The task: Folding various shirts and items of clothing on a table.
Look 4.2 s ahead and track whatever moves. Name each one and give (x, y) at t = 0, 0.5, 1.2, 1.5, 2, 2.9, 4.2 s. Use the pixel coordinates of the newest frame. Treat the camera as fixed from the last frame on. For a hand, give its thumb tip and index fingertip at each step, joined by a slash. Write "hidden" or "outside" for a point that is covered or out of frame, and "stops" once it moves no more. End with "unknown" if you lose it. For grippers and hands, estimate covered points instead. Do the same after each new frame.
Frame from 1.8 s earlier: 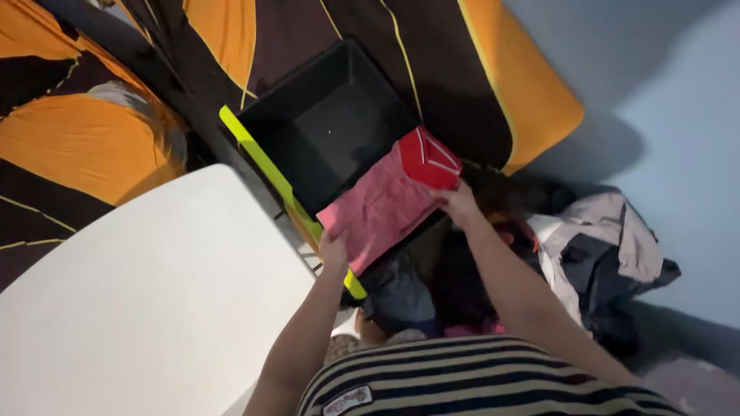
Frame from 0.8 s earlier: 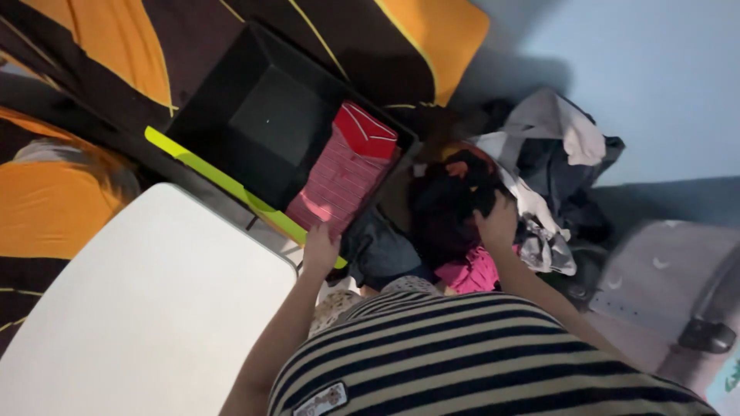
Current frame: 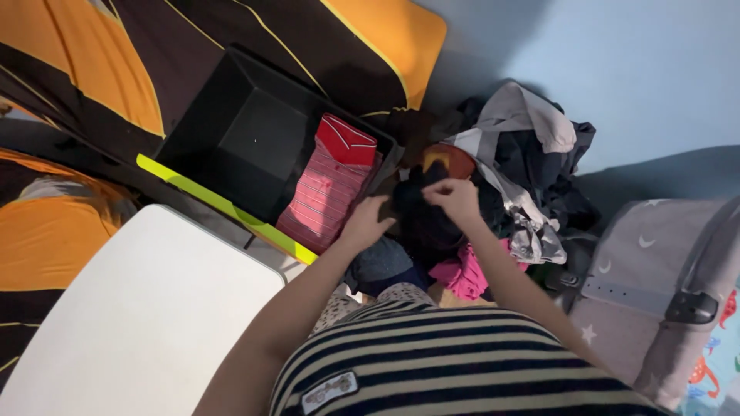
navy long-sleeve shirt with yellow trim: (421, 196) (388, 203) (275, 241) (212, 285) (140, 344) (213, 290) (185, 355)
dark gray garment: hidden hidden (462, 163) (452, 145) (441, 228) stops
left hand: (391, 221)/(385, 194) (378, 209)/(383, 196) (57, 302)/(90, 266) outside outside outside/(99, 397) (111, 410)/(139, 370)
right hand: (428, 196)/(428, 191) (428, 221)/(423, 198) (501, 153)/(505, 151) (499, 119)/(485, 125) (317, 270)/(292, 231) (277, 195)/(279, 189) (228, 312)/(220, 300)

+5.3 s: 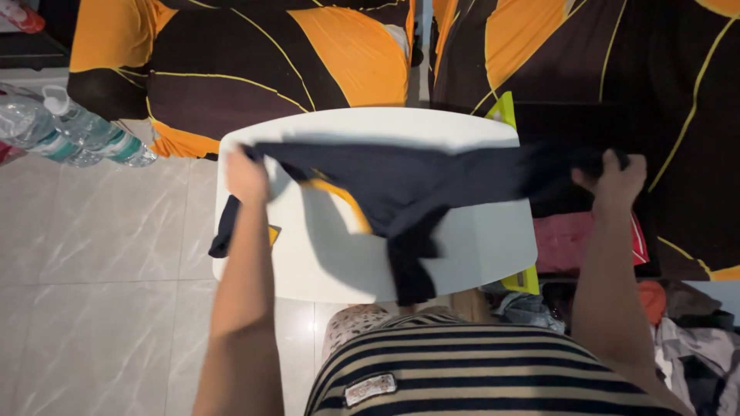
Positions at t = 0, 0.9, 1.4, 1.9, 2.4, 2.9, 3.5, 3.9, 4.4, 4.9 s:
navy long-sleeve shirt with yellow trim: (410, 185) (360, 197) (373, 187) (437, 198) (409, 198) (391, 209) (364, 101) (381, 117) (392, 200) (402, 196)
left hand: (263, 153)/(249, 151) (207, 219)/(215, 220) (325, 188)/(324, 189) (317, 240)/(311, 240) (328, 172)/(331, 174) (292, 220)/(299, 221) (298, 125)/(290, 116) (251, 129)/(261, 127) (265, 285)/(263, 290) (270, 206)/(261, 202)
right hand: (606, 153)/(615, 145) (535, 211)/(543, 206) (460, 199)/(450, 198) (596, 179)/(583, 172) (464, 207)/(458, 208) (487, 197)/(481, 199) (470, 97)/(458, 94) (512, 131)/(507, 129) (534, 257)/(530, 249) (517, 232)/(513, 223)

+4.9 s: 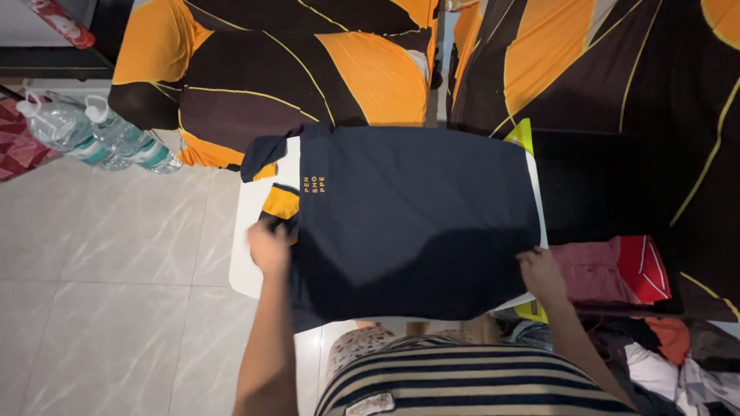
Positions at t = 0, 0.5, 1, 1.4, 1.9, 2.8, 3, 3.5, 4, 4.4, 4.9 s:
navy long-sleeve shirt with yellow trim: (410, 222) (413, 225) (408, 228) (401, 227) (401, 226) (405, 206) (408, 185) (405, 193) (409, 199) (416, 189) (404, 205)
left hand: (283, 225)/(275, 220) (318, 224)/(300, 226) (269, 215)/(254, 203) (258, 235)/(218, 247) (273, 268)/(236, 276) (240, 128)/(270, 124) (311, 192)/(279, 184) (360, 242)/(336, 233) (341, 169)/(347, 176) (327, 212)/(294, 210) (299, 253)/(288, 259)
right hand: (524, 263)/(520, 254) (537, 278)/(547, 266) (538, 284)/(546, 273) (533, 278)/(542, 268) (526, 266)/(539, 262) (542, 167)/(539, 165) (491, 212)/(502, 200) (485, 250)/(496, 226) (490, 275)/(491, 245) (530, 257)/(527, 244) (531, 277)/(537, 255)

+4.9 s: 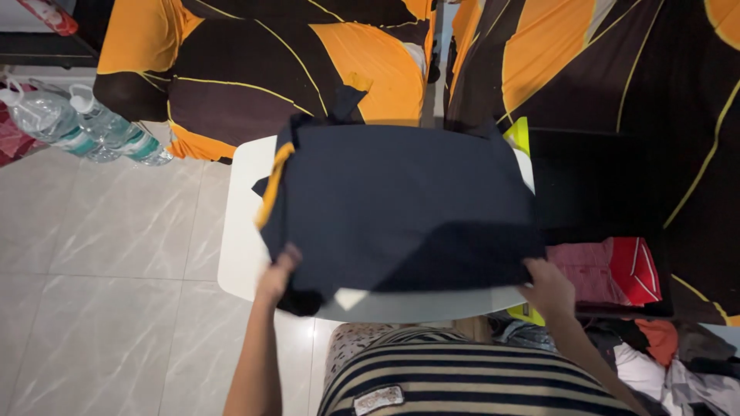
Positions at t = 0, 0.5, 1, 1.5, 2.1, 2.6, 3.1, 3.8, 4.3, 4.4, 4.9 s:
navy long-sleeve shirt with yellow trim: (399, 208) (380, 159) (396, 206) (398, 203) (395, 221) (391, 215) (388, 202) (392, 190) (393, 190) (393, 193) (390, 184)
left hand: (290, 255)/(279, 261) (193, 167)/(201, 155) (269, 255)/(273, 254) (295, 258)/(298, 257) (284, 354)/(281, 336) (251, 293)/(263, 290) (203, 176)/(220, 173) (273, 215)/(267, 213) (289, 192)/(290, 200) (287, 133)/(290, 129) (267, 206)/(250, 217)
right hand: (525, 284)/(532, 261) (550, 202)/(545, 174) (544, 282)/(535, 264) (538, 286)/(532, 272) (547, 300)/(542, 288) (558, 299)/(561, 291) (574, 210)/(564, 208) (521, 228)/(523, 230) (517, 233)/(519, 234) (517, 231)/(518, 232) (526, 224)/(538, 220)

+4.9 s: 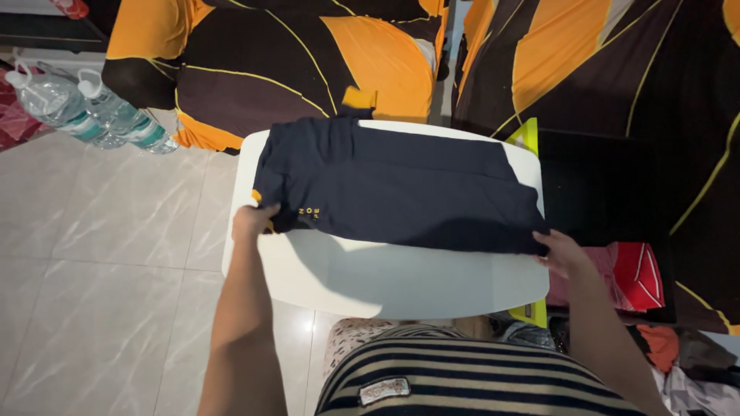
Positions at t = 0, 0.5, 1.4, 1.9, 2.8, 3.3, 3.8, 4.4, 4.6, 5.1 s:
navy long-sleeve shirt with yellow trim: (399, 188) (391, 196) (401, 190) (397, 209) (411, 172) (408, 201) stops
left hand: (275, 205)/(258, 215) (231, 238)/(225, 244) (218, 223)/(214, 230) (249, 221)/(251, 222) (306, 158)/(309, 165) (249, 246)/(241, 248) (253, 273)/(243, 268) (252, 275)/(240, 266) (248, 259)/(236, 247) (348, 238)/(339, 213)
right hand: (534, 235)/(546, 232) (557, 238)/(568, 232) (584, 234)/(586, 241) (560, 247)/(568, 245) (523, 203)/(522, 197) (553, 256)/(554, 247) (546, 260)/(556, 256) (551, 228)/(556, 221) (549, 225)/(554, 213) (484, 251)/(503, 223)

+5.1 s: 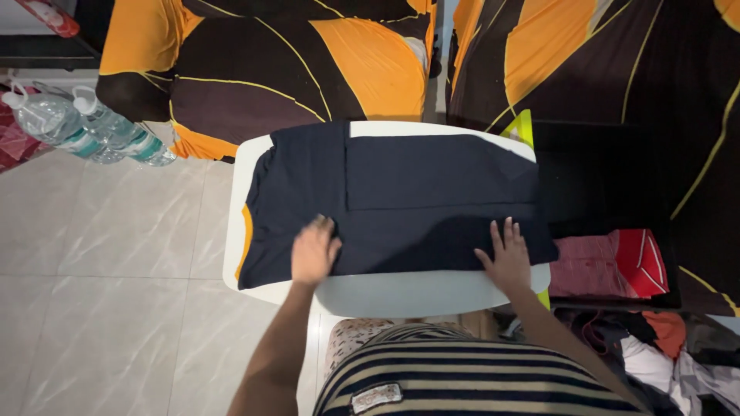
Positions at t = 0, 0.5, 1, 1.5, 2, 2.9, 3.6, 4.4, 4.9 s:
left hand: (338, 243)/(329, 218) (289, 178)/(266, 183) (322, 169)/(321, 166) (362, 257)/(366, 237) (345, 269)/(337, 253) (329, 268)/(327, 257) (285, 236)/(273, 222) (270, 257)/(273, 241) (269, 268)/(270, 255)
right hand: (475, 248)/(494, 219) (478, 252)/(497, 224) (481, 256)/(499, 228) (354, 214)/(350, 199) (348, 177)/(344, 173) (426, 190)/(429, 179) (531, 191)/(518, 185) (528, 238)/(529, 238) (531, 250)/(549, 253)

